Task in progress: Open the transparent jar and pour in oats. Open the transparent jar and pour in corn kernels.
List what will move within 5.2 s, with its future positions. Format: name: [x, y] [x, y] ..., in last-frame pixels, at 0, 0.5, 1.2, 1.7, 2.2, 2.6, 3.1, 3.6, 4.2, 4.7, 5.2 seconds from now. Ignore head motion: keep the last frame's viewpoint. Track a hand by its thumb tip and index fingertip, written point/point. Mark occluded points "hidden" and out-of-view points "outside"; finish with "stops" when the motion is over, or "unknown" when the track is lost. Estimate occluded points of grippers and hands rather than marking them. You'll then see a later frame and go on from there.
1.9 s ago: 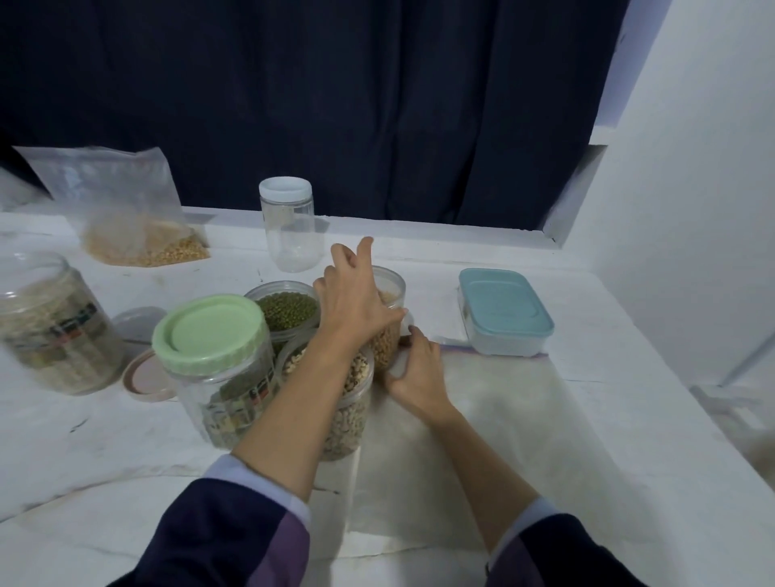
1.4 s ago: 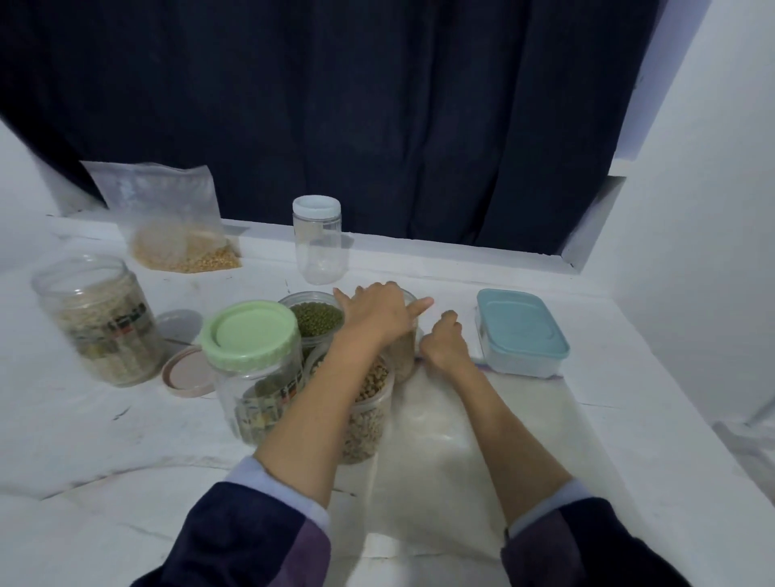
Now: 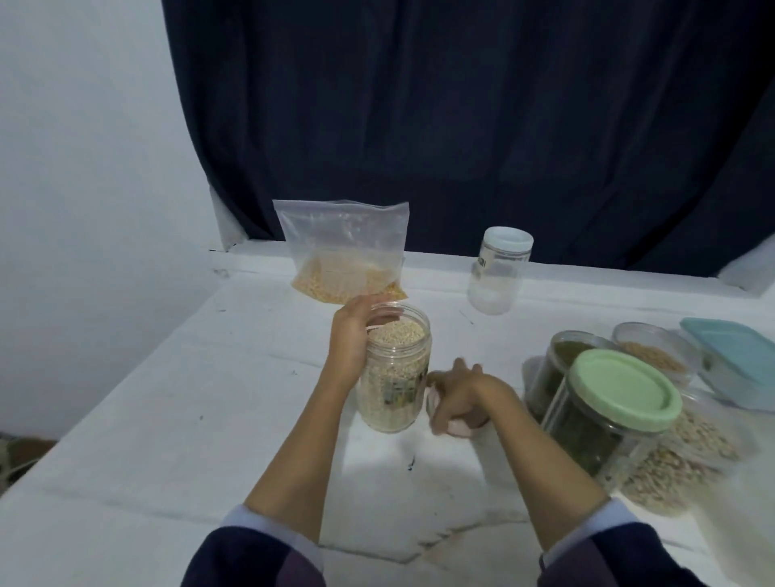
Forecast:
clear jar of oats: [394, 372] [392, 377] [393, 377] [390, 379] [442, 374] [508, 379] stops
pink round lid: [457, 408] [397, 311] [393, 327] [389, 328] [443, 323] [519, 332] stops
clear jar with small label: [498, 276] [498, 276] [498, 276] [498, 276] [498, 276] [498, 276] [497, 278] [425, 314] [347, 358] stops
pale blue round lid: [509, 238] [509, 238] [509, 238] [509, 238] [509, 238] [509, 238] [502, 235] [427, 268] [336, 300] [341, 301] [346, 303]
left hand: [371, 297]/[393, 301] [372, 286]/[379, 302] [351, 297]/[373, 308] [339, 304]/[378, 314] [398, 309]/[415, 324] [472, 316]/[493, 324] [455, 271]/[450, 263] [454, 297]/[397, 263] [369, 335]/[322, 313] [370, 341]/[323, 305] [373, 345]/[326, 307]
right hand: [432, 428]/[427, 374] [410, 320]/[412, 294] [424, 319]/[412, 297] [381, 353]/[370, 291] [425, 357]/[433, 312] [474, 297]/[501, 299] [482, 242]/[507, 219] [414, 280]/[425, 265] [301, 316]/[328, 280] [371, 295]/[389, 264] [356, 307]/[367, 276]

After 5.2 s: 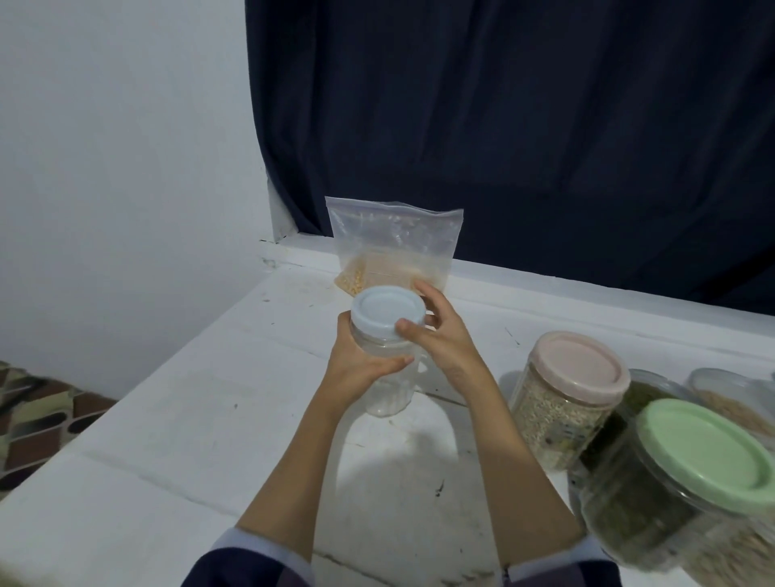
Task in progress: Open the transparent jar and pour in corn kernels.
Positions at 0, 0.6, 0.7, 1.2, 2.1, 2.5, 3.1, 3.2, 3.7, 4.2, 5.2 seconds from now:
pale blue round lid: [389, 310] [385, 304] [410, 251] [446, 383] [444, 393] stops
zip bag of corn kernels: [392, 248] [392, 248] [392, 248] [392, 248] [392, 251] [393, 258] [336, 245] [320, 252] [296, 347] [292, 354] [300, 339]
left hand: [412, 358]/[368, 311] [412, 360]/[372, 313] [412, 361]/[371, 313] [415, 363]/[366, 308] [338, 270]/[334, 280] [360, 238]/[372, 239] [302, 166]/[308, 181] [284, 159]/[288, 179] [272, 241]/[275, 272] [285, 266]/[293, 272] [275, 238]/[276, 240]
right hand: [399, 315]/[413, 284] [350, 321]/[352, 273] [382, 260]/[393, 230] [448, 363]/[461, 361] [419, 213]/[418, 194] [395, 206]/[394, 205] [319, 139]/[324, 151] [304, 144]/[308, 153] [295, 258]/[294, 257] [290, 266]/[288, 273] [297, 240]/[298, 226]

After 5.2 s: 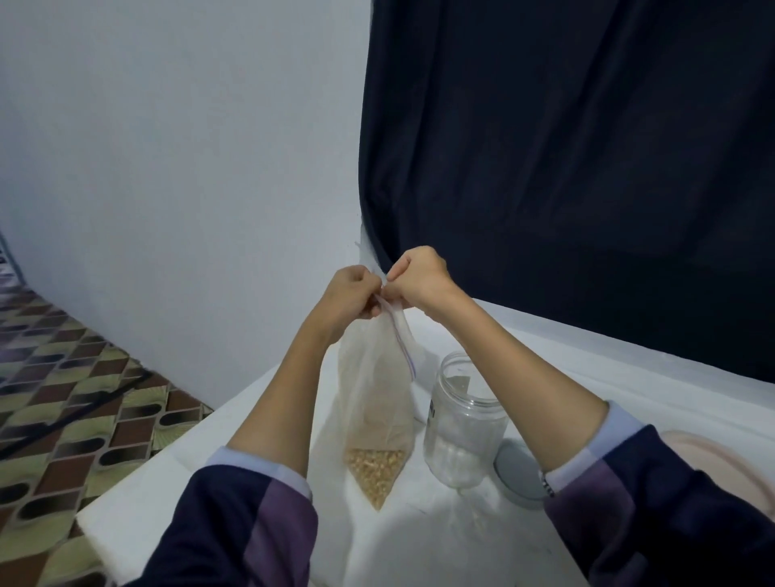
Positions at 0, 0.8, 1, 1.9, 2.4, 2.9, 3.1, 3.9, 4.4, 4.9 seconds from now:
zip bag of corn kernels: [375, 385] [378, 390] [376, 390] [368, 391] [355, 325] [374, 347] [370, 350] [378, 326] [408, 275] [416, 255]
left hand: [369, 286]/[370, 289] [314, 307]/[307, 315] [294, 308]/[292, 310] [368, 296]/[375, 296] [278, 237]/[287, 238] [295, 266]/[295, 257] [300, 273]/[319, 269] [305, 271]/[295, 264] [331, 306]/[359, 302] [347, 254]/[351, 260]
right hand: [389, 290]/[392, 278] [449, 306]/[457, 298] [464, 305]/[475, 301] [374, 314]/[386, 323] [433, 274]/[437, 283] [399, 253]/[413, 293] [337, 295]/[361, 303] [352, 270]/[364, 268] [381, 206]/[403, 207] [431, 196]/[439, 199]

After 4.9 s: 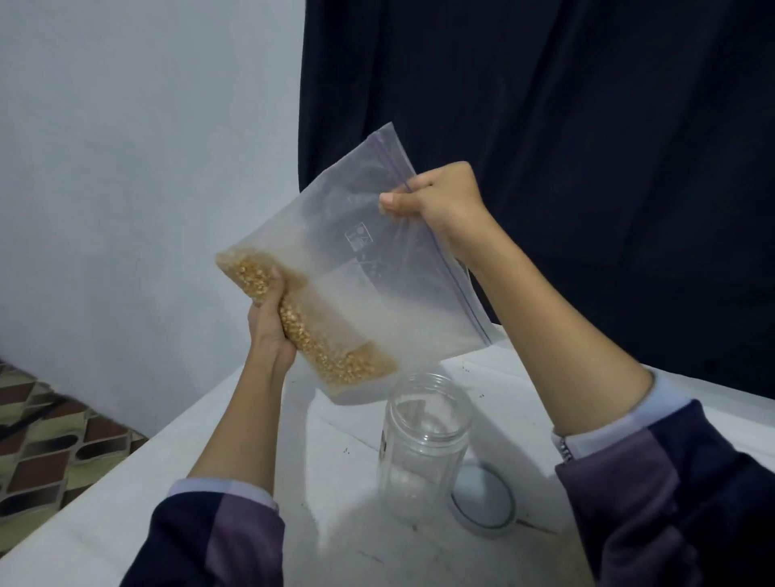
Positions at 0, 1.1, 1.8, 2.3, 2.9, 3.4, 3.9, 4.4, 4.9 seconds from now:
zip bag of corn kernels: [361, 271] [369, 259] [366, 255] [372, 256] [376, 255] [356, 239] [343, 205] [345, 222] [350, 247]
left hand: [282, 268]/[290, 272] [300, 230]/[295, 239] [277, 222]/[281, 229] [277, 212]/[278, 218] [282, 190]/[294, 193] [262, 185]/[273, 187] [220, 130]/[237, 164] [214, 112]/[227, 152] [221, 120]/[218, 156]
right hand: [375, 205]/[385, 208] [424, 193]/[430, 198] [421, 185]/[426, 192] [434, 185]/[438, 192] [443, 185]/[446, 192] [416, 172]/[421, 180] [412, 127]/[405, 141] [436, 135]/[425, 154] [462, 175]/[440, 193]

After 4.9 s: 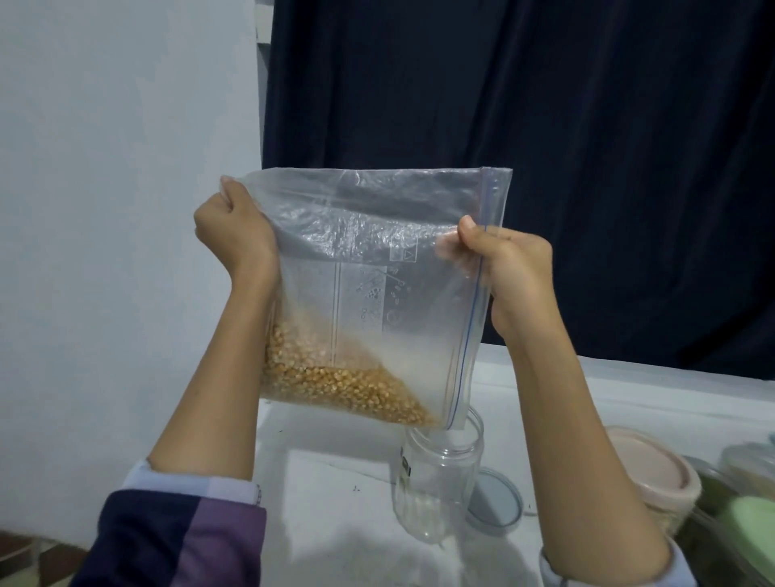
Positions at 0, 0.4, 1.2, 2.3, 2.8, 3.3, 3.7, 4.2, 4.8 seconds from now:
zip bag of corn kernels: [368, 290] [365, 290] [361, 286] [366, 281] [360, 282] [355, 280] stops
left hand: [223, 182]/[232, 218] [220, 183]/[233, 216] [215, 164]/[231, 201] [216, 158]/[236, 197] [205, 161]/[224, 200] [199, 161]/[216, 201] [197, 158]/[214, 200] [194, 160]/[208, 203] [196, 164]/[210, 206]
right hand: [462, 223]/[447, 239] [457, 223]/[447, 237] [452, 220]/[443, 234] [453, 219]/[444, 235] [447, 218]/[438, 232] stops

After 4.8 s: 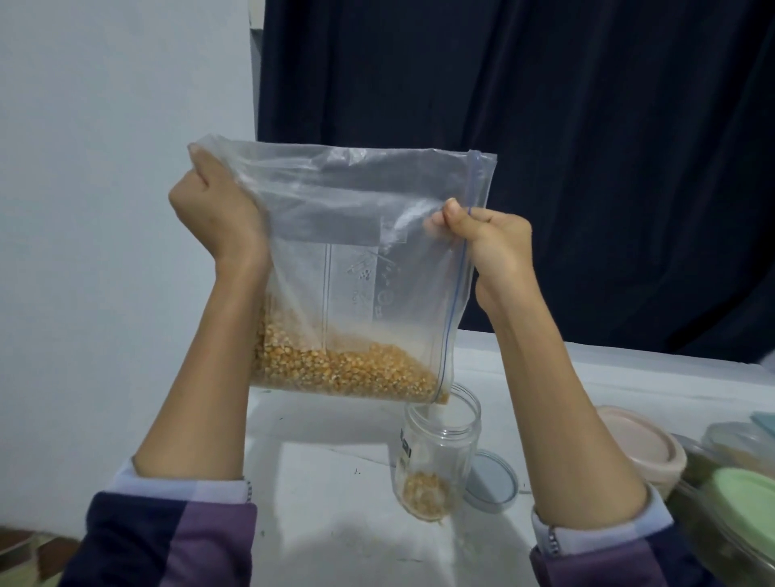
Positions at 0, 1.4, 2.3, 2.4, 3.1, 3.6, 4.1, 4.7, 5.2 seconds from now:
left hand: [197, 151]/[213, 193] [203, 157]/[219, 199] [203, 145]/[221, 193] [204, 146]/[219, 191] [193, 141]/[211, 189] [199, 135]/[224, 184] [193, 144]/[211, 190] [198, 136]/[212, 185] [197, 126]/[216, 177]

